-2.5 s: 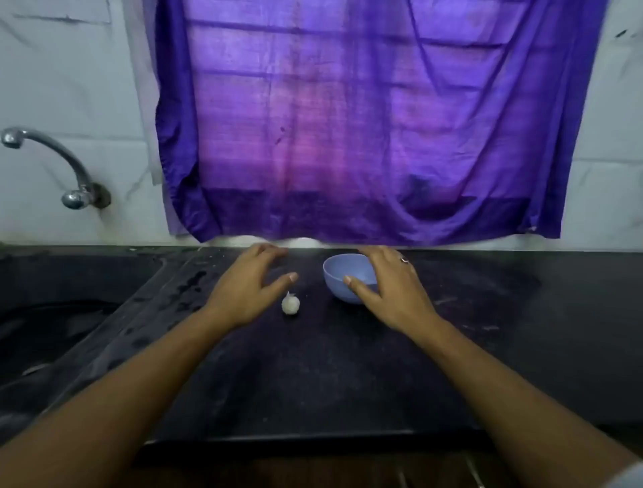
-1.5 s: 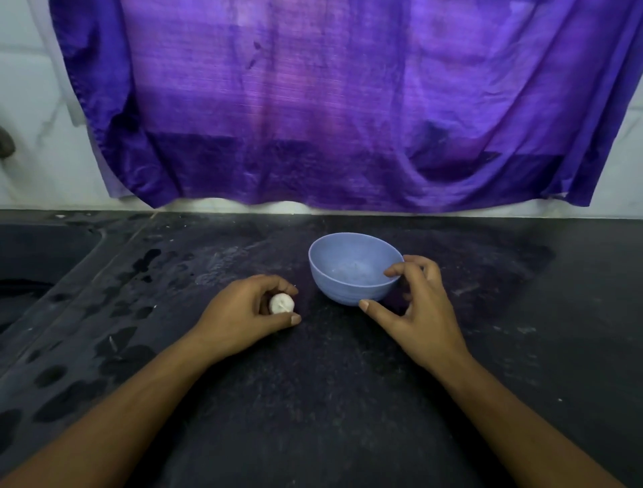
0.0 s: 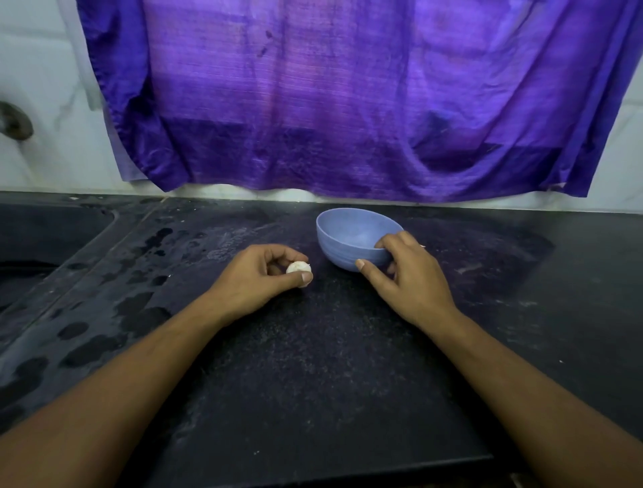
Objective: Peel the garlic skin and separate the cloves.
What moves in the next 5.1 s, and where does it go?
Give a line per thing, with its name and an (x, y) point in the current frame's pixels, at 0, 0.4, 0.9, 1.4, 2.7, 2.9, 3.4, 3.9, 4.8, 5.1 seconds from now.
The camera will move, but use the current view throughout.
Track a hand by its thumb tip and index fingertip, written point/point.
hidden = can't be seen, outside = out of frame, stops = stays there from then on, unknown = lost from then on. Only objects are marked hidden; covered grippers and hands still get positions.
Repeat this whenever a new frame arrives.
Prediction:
white garlic bulb: (299, 271) (298, 270) (296, 265) (302, 271) (308, 273) (306, 277) (295, 275) (288, 277) (287, 271) (293, 272)
left hand: (313, 274)/(311, 264) (310, 274)/(308, 263) (303, 271)/(298, 257) (300, 259)/(298, 261) (291, 255)/(292, 262) (277, 271)/(293, 265) (292, 274)/(293, 263) (290, 271)/(285, 269) (292, 278)/(293, 259) (293, 281)/(290, 261)
right hand: (361, 262)/(378, 259) (361, 265)/(375, 256) (347, 271)/(361, 255) (294, 286)/(303, 267) (304, 279)/(298, 261) (299, 292)/(300, 267) (304, 270)/(293, 260) (297, 282)/(299, 279) (305, 266)/(300, 272) (301, 273)/(299, 264)

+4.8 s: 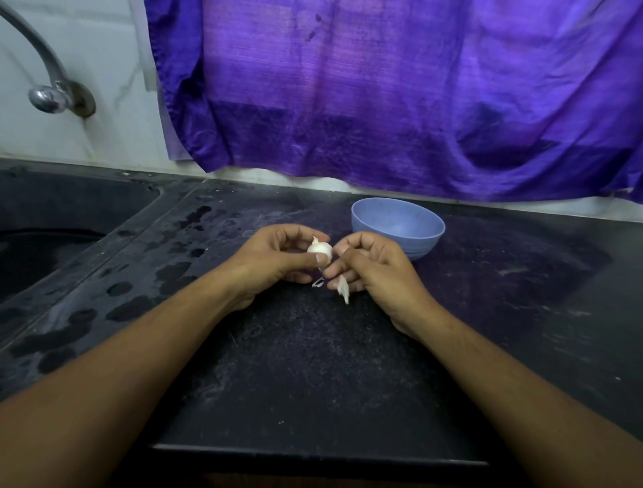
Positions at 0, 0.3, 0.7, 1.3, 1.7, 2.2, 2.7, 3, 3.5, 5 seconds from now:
white garlic bulb: (320, 253) (326, 254) (329, 260) (330, 265) (336, 250) (337, 259) (330, 262) (331, 263) (337, 254) (336, 255)
left hand: (324, 260)/(326, 242) (325, 263)/(323, 244) (330, 251)/(323, 247) (336, 255)/(328, 255) (329, 247)/(319, 249) (337, 255)/(333, 248) (329, 250)/(328, 254) (331, 247)/(332, 260) (316, 240)/(317, 245) (329, 250)/(328, 251)
right hand: (338, 250)/(333, 254) (334, 256)/(332, 247) (327, 268)/(324, 250) (327, 275)/(322, 255) (336, 258)/(331, 244) (328, 272)/(330, 250) (327, 272)/(326, 256) (330, 269)/(325, 256) (337, 263)/(328, 241) (338, 263)/(333, 247)

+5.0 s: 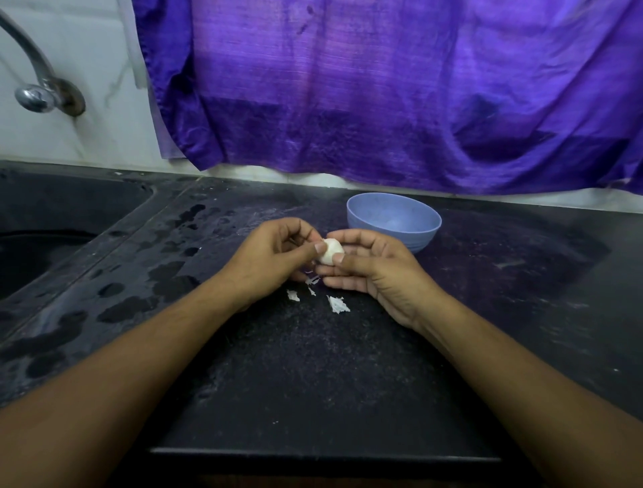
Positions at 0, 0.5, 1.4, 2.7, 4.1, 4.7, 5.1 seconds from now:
white garlic bulb: (331, 252) (328, 256) (336, 245) (326, 253) (331, 253) (333, 257) (327, 266)
left hand: (324, 247)/(323, 247) (326, 252)/(321, 251) (324, 242)/(321, 243) (321, 243)/(320, 244) (332, 255)/(330, 248) (330, 259)/(325, 250) (328, 261)/(324, 261)
right hand: (333, 260)/(328, 243) (327, 267)/(323, 246) (335, 257)/(333, 239) (328, 271)/(324, 245) (332, 269)/(335, 248) (332, 273)/(337, 252) (329, 286)/(331, 259)

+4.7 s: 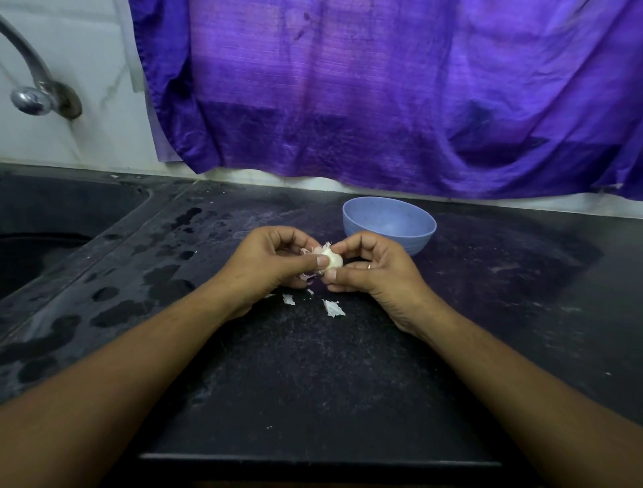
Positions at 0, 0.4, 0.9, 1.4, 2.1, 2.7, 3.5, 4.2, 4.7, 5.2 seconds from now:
white garlic bulb: (329, 261) (322, 270) (325, 267) (330, 254) (331, 248) (337, 244) (334, 250) (332, 259) (335, 256) (331, 259)
left hand: (325, 263)/(321, 254) (323, 265)/(319, 265) (327, 259)/(326, 268) (324, 251)/(318, 252) (318, 235)/(319, 244) (321, 235)/(324, 242) (309, 240)/(318, 245) (325, 252)/(320, 253) (331, 252)/(328, 260) (317, 244)/(320, 245)
right hand: (327, 277)/(332, 256) (324, 289)/(326, 263) (323, 281)/(327, 259) (331, 270)/(327, 246) (332, 256)/(329, 241) (334, 255)/(333, 235) (337, 260)/(326, 240) (328, 275)/(329, 246) stops

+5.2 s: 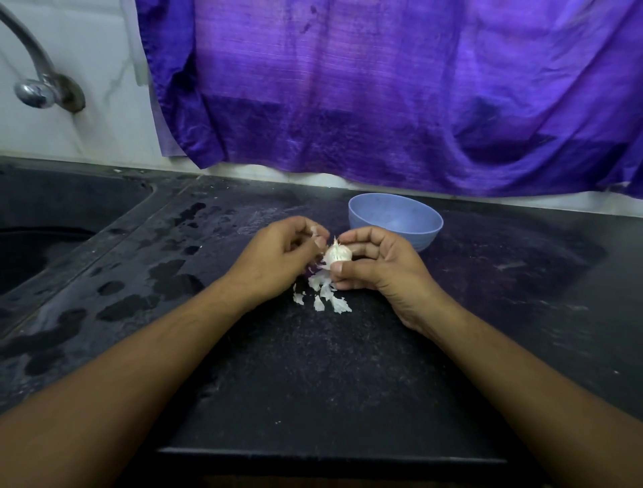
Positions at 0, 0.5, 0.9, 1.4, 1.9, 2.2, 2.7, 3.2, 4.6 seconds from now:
left hand: (323, 240)/(326, 241) (327, 255)/(326, 254) (324, 256)/(327, 256) (326, 239)/(325, 251) (331, 239)/(334, 239) (341, 247)/(332, 243) (339, 246)/(333, 251) (340, 241)/(335, 249) (337, 256)/(333, 250)
right hand: (333, 271)/(338, 245) (331, 276)/(337, 255) (330, 276)/(335, 256) (331, 263)/(336, 245) (335, 261)/(338, 241) (338, 265)/(334, 245) (340, 263)/(328, 244) (335, 261)/(322, 240) (345, 250)/(338, 242)

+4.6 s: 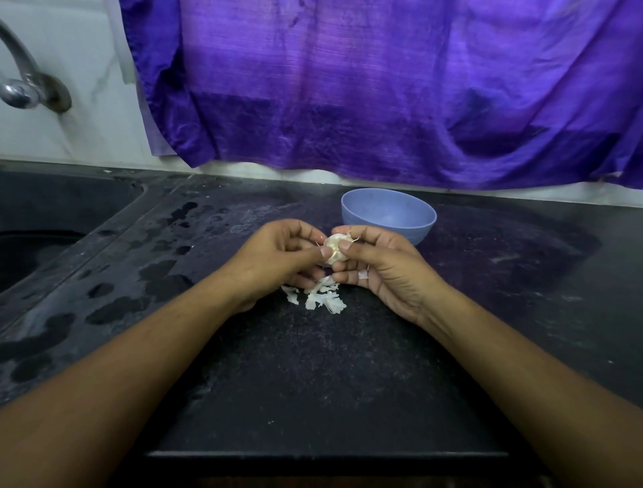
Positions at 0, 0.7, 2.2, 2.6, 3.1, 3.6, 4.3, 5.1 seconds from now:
white garlic bulb: (338, 248) (348, 252) (351, 256) (354, 259) (361, 254) (361, 256) (368, 259) (369, 265)
left hand: (330, 253)/(326, 246) (349, 291)/(340, 240) (335, 265)/(330, 257) (334, 262)/(333, 256) (337, 263)/(337, 247) (337, 262)/(340, 262) (341, 272)/(336, 278) (341, 277)/(341, 281)
right hand: (338, 247)/(331, 238) (344, 256)/(340, 244) (336, 268)/(339, 252) (343, 267)/(340, 259) (342, 266)/(346, 256) (343, 264)/(346, 257) (345, 263)/(345, 262) (343, 275)/(347, 270)

